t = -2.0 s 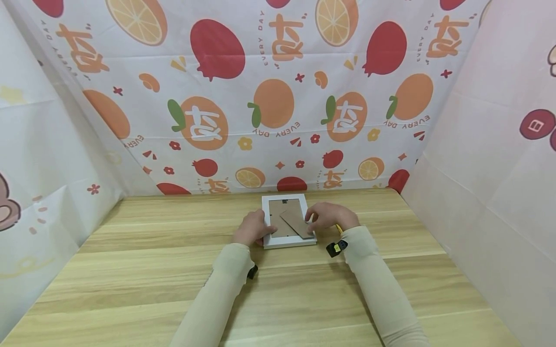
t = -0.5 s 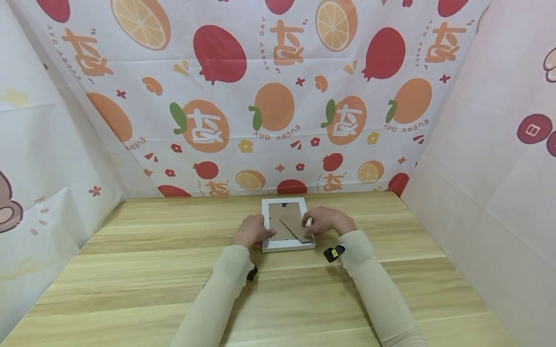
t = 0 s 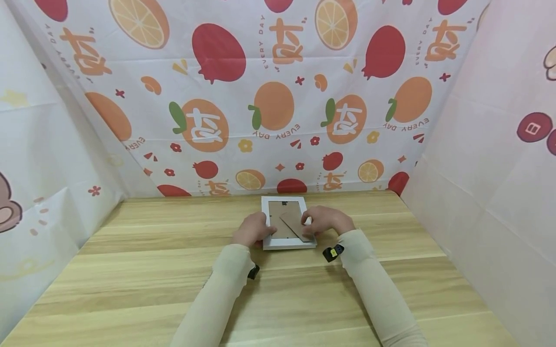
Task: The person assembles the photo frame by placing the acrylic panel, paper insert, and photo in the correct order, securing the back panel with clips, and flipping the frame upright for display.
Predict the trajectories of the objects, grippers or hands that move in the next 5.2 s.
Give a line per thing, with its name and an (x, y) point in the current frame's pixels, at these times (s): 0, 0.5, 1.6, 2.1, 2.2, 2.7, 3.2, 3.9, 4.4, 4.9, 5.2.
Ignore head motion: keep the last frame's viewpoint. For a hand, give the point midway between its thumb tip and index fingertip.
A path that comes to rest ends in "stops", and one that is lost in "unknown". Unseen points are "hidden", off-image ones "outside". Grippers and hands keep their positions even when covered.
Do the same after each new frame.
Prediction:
white photo frame: (288, 222) (286, 217) (277, 210) (276, 210) (276, 211) (279, 213) (285, 215) (287, 223) (288, 227) stops
left hand: (256, 232) (254, 224) (253, 200) (258, 202) (258, 203) (269, 205) (281, 213) (271, 209) (265, 214) (256, 225) (253, 226)
right hand: (288, 230) (286, 228) (283, 219) (283, 216) (284, 215) (283, 203) (282, 190) (288, 206) (293, 218) stops

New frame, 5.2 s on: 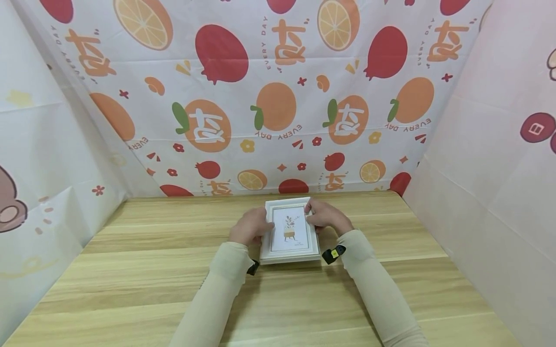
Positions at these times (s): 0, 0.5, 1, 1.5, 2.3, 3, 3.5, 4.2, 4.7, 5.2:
white photo frame: (289, 229) (288, 229) (287, 232) (285, 235) (281, 237) stops
left hand: (255, 226) (254, 228) (253, 230) (252, 233) (247, 233) stops
right hand: (292, 217) (290, 216) (287, 225) (289, 226) (285, 231) stops

